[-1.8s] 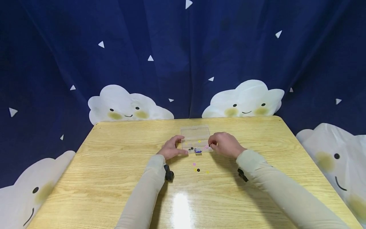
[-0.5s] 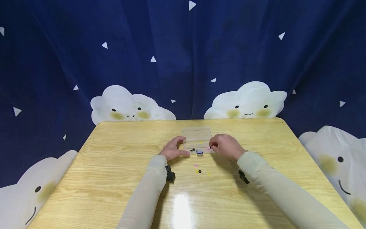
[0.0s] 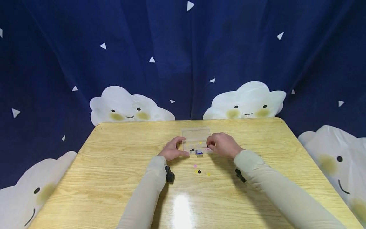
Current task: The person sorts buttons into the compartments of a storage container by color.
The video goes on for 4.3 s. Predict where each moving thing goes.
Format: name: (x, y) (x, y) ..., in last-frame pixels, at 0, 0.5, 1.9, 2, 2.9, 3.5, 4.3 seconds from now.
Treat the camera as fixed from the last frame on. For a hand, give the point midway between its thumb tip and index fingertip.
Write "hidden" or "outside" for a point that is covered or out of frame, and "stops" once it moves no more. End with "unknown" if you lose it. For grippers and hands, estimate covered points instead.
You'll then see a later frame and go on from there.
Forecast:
right hand: (210, 146) (204, 146) (196, 146) (196, 147) (198, 145) (195, 146) (194, 147)

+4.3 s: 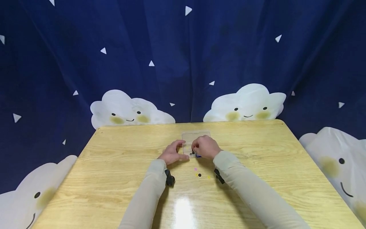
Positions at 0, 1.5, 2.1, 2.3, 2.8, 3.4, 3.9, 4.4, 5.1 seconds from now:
right hand: (194, 150) (194, 149) (204, 159) (206, 164) (209, 174) (210, 176) stops

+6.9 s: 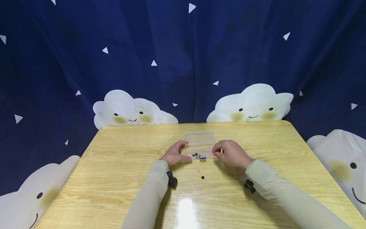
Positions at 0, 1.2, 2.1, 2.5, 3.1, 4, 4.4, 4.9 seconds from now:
yellow button: (213, 153) (204, 147) hidden hidden hidden (199, 148) stops
right hand: (215, 154) (207, 147) (203, 143) (202, 144) (202, 145) (203, 144) (206, 148) (203, 157)

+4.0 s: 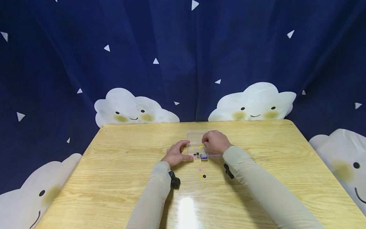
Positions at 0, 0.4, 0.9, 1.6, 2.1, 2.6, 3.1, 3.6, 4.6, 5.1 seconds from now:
right hand: (205, 143) (208, 147) (204, 156) (202, 168) (201, 171) (202, 170) (202, 170) (202, 169) (203, 168) (204, 165)

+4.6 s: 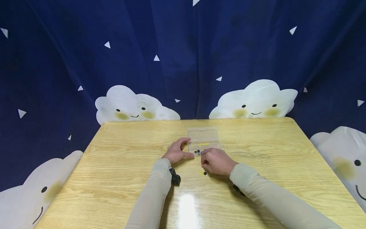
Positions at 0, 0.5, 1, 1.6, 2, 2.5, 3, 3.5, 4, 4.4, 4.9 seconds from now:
pink button: (202, 167) (203, 161) (206, 156) (212, 150) (217, 148) (215, 149) (216, 148) (215, 148) (215, 149) (216, 148) hidden
right hand: (204, 165) (205, 162) (207, 157) (215, 150) (219, 148) (217, 148) (218, 148) (217, 149) (217, 149) (218, 149) (215, 149)

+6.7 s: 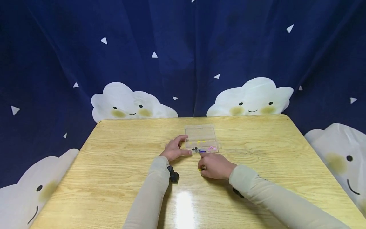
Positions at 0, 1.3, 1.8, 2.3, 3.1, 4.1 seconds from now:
yellow button: (200, 170) (200, 169) (199, 169) (200, 168) (201, 154) (207, 141)
right hand: (202, 171) (204, 170) (203, 170) (202, 167) (204, 154) (209, 142)

